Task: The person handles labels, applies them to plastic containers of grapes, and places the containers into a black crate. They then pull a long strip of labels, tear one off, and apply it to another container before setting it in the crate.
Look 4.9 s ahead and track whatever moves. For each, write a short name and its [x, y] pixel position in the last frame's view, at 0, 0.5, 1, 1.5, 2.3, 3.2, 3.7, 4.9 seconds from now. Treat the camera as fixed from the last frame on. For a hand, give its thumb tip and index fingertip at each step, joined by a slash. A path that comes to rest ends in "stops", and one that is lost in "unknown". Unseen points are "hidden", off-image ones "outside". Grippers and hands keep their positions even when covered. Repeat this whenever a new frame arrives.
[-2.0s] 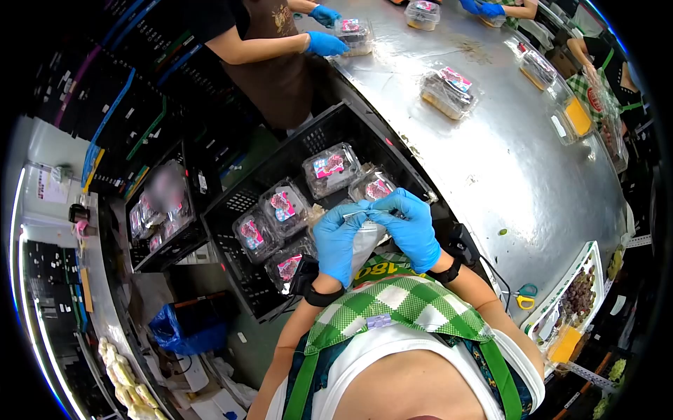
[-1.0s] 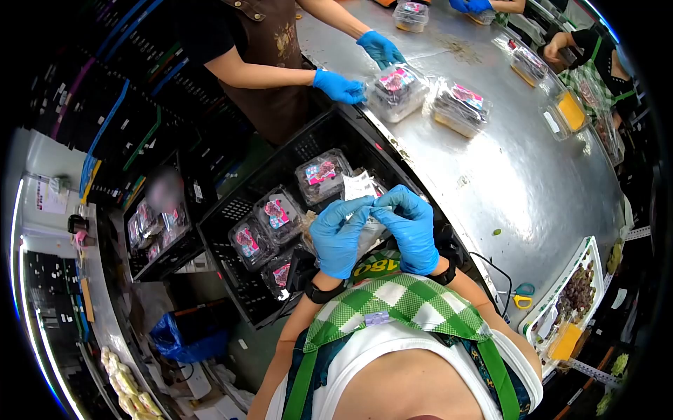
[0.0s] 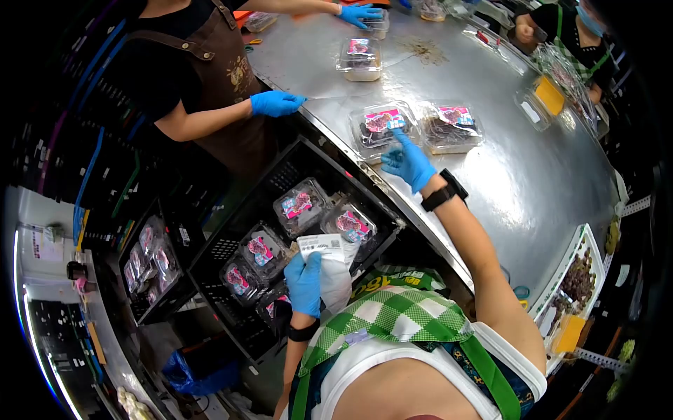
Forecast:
white strip of printed labels: [328, 260] [291, 278] [299, 272] [309, 288] [242, 325] [218, 301] [310, 289] [410, 219]
clear grape container with pink sticker: [384, 129] [388, 137] [400, 167] [358, 225] [244, 280] [228, 283] stops
left hand: [316, 253]/[321, 248] [277, 282]/[281, 273] [285, 266]/[292, 262] [304, 273]/[311, 269] [244, 337]/[262, 339] [248, 331]/[216, 312] [313, 275]/[308, 265] [408, 197]/[404, 195]
right hand: [395, 131]/[387, 150] [382, 131]/[388, 111] [413, 144]/[409, 151] [343, 247]/[332, 228] [258, 280]/[245, 276] [233, 310]/[226, 277] [320, 270]/[317, 246] [418, 199]/[415, 192]

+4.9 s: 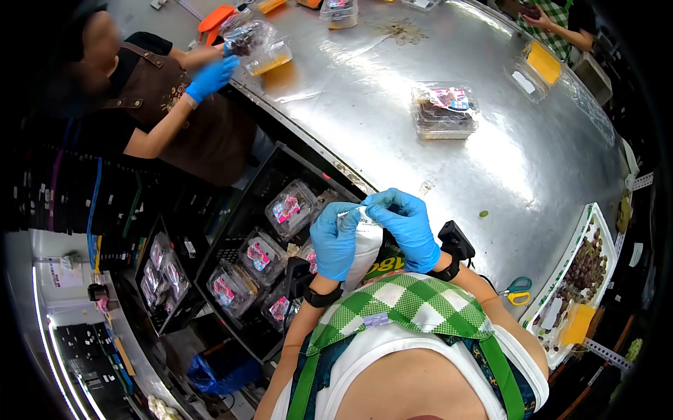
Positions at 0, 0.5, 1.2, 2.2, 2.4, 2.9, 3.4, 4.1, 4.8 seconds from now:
white strip of printed labels: [363, 233] [369, 225] [374, 218] [306, 286] [301, 313] [288, 333] [221, 351] [221, 300] [278, 281]
clear grape container with pink sticker: [444, 110] [444, 110] [444, 110] [426, 192] [353, 247] [318, 282] [247, 257] stops
left hand: [358, 211]/[356, 209] [362, 194]/[353, 179] [369, 204]/[371, 199] [294, 277]/[303, 272] [288, 302]/[303, 296] [278, 318]/[285, 320] [240, 365]/[243, 357] [243, 328]/[219, 313] [268, 268]/[269, 263]
right hand: [371, 211]/[369, 203] [374, 207]/[373, 199] [423, 119]/[433, 85] [429, 202]/[404, 200] [330, 249]/[292, 268] [294, 281]/[270, 280] [243, 242]/[243, 240] [237, 305]/[232, 290] [280, 266]/[276, 255]

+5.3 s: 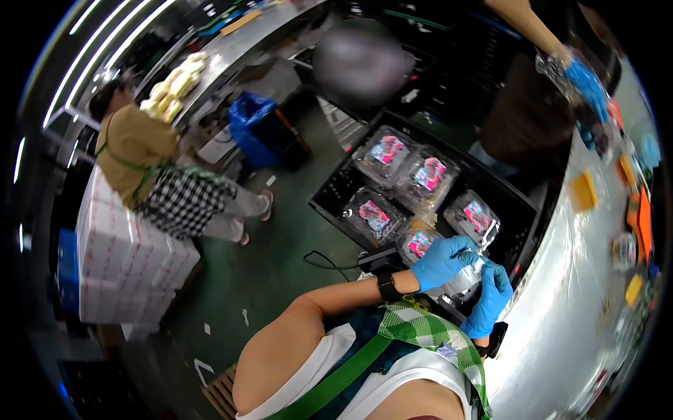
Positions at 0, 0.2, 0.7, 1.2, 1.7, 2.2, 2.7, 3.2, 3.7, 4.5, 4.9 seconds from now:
white strip of printed labels: [466, 273] [448, 273] [469, 285] [497, 316] [514, 333] [510, 325] [507, 322] [516, 322] [510, 303] [525, 335] [524, 333]
left hand: [473, 260]/[471, 256] [459, 261]/[461, 254] [473, 269]/[472, 267] [502, 302]/[500, 297] [523, 314]/[526, 305] [509, 311]/[512, 308] [509, 304]/[502, 302] [511, 314]/[511, 310] [510, 288]/[507, 290] [528, 322]/[525, 323] [525, 322]/[520, 322]
right hand: [486, 268]/[483, 265] [467, 262]/[467, 260] [476, 275]/[480, 268] [503, 307]/[504, 301] [515, 321]/[518, 317] [513, 317]/[514, 312] [515, 314]/[517, 310] [524, 315]/[527, 312] [578, 351]/[577, 344] unknown

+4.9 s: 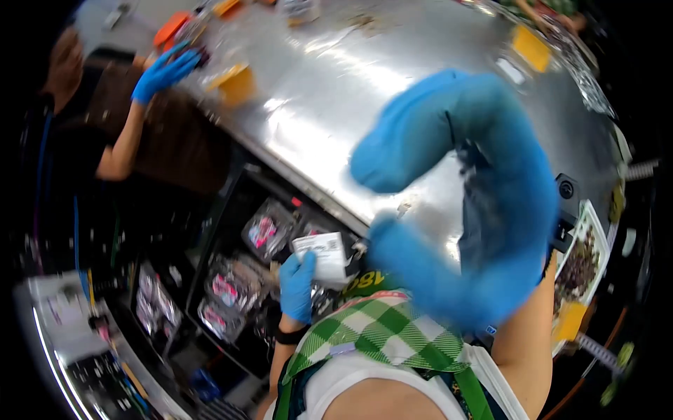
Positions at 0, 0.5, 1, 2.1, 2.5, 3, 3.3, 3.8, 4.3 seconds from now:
white strip of printed labels: [323, 256] [350, 296] [315, 311] [396, 280] [531, 271] [451, 211] [467, 203] [490, 224] [490, 224]
long blank white backing paper: hidden hidden hidden outside [565, 367] [526, 357] [498, 403] outside outside
left hand: [311, 253]/[319, 248] [307, 311]/[316, 301] [274, 335]/[285, 326] [328, 339]/[365, 313] [442, 247]/[469, 205] [436, 174]/[436, 166] [462, 177]/[451, 181] [471, 407]/[500, 391] [483, 392]/[485, 390]
right hand: [419, 190]/[413, 194] [364, 245]/[357, 247] [320, 310]/[322, 305] [577, 392]/[595, 362] [606, 340]/[606, 318] [597, 370]/[595, 361] unknown

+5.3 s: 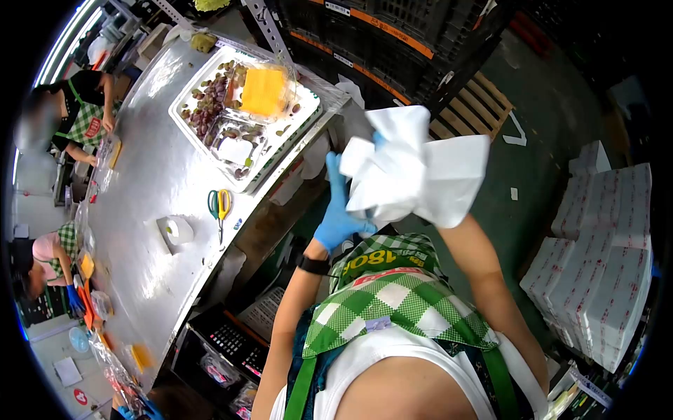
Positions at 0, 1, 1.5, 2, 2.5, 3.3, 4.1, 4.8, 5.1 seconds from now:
white strip of printed labels: [171, 232] [171, 232] [171, 232] [171, 232] [171, 232] [128, 250] [176, 391] [169, 380] [164, 371]
long blank white backing paper: [410, 168] [376, 143] [342, 50] hidden hidden hidden hidden hidden hidden
left hand: [380, 228]/[332, 158] [365, 150]/[364, 138] [347, 111]/[336, 100] [320, 223]/[320, 220] [282, 296]/[282, 290] [189, 343]/[190, 336] [175, 392]/[181, 401] [165, 386]/[164, 395] [163, 375]/[163, 376]
right hand: [388, 148]/[379, 134] [425, 134]/[400, 125] [361, 36]/[353, 30] [337, 86]/[331, 91] [360, 61]/[361, 62] [129, 245]/[126, 243] [173, 382]/[158, 389] [151, 382]/[145, 382] [147, 372]/[140, 372]

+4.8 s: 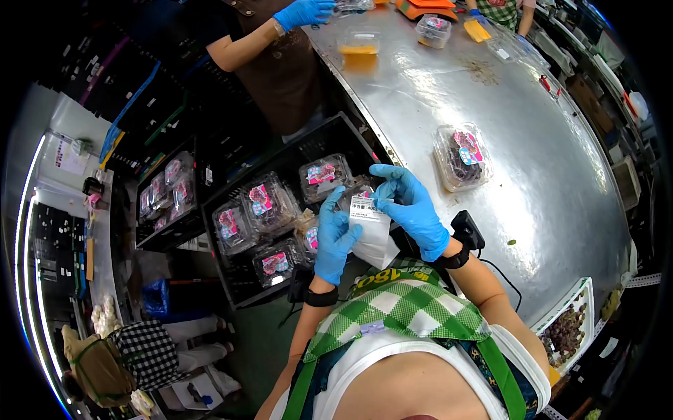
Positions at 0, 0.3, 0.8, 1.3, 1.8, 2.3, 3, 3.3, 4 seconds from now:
white strip of printed labels: [369, 226] [383, 211] [386, 237] [376, 240] [417, 235] [417, 236] [395, 256] [331, 251] [287, 257]
clear grape container with pink sticker: [462, 157] [462, 157] [459, 157] [466, 166] [471, 196] [451, 202] [445, 200] [360, 182] [322, 158]
left hand: [364, 225]/[339, 188] [377, 208]/[373, 202] [375, 224]/[379, 219] [363, 222]/[367, 223] [420, 208]/[419, 209] [419, 214]/[419, 219] [403, 231]/[394, 238] [315, 272]/[334, 267] [293, 281]/[294, 268]
right hand: [378, 205]/[376, 170] [397, 202]/[396, 171] [474, 145]/[482, 152] [485, 160]/[475, 163] [466, 201]/[432, 201] [456, 211]/[423, 211] [446, 206]/[419, 198] [393, 173]/[368, 175] [323, 195]/[316, 203]

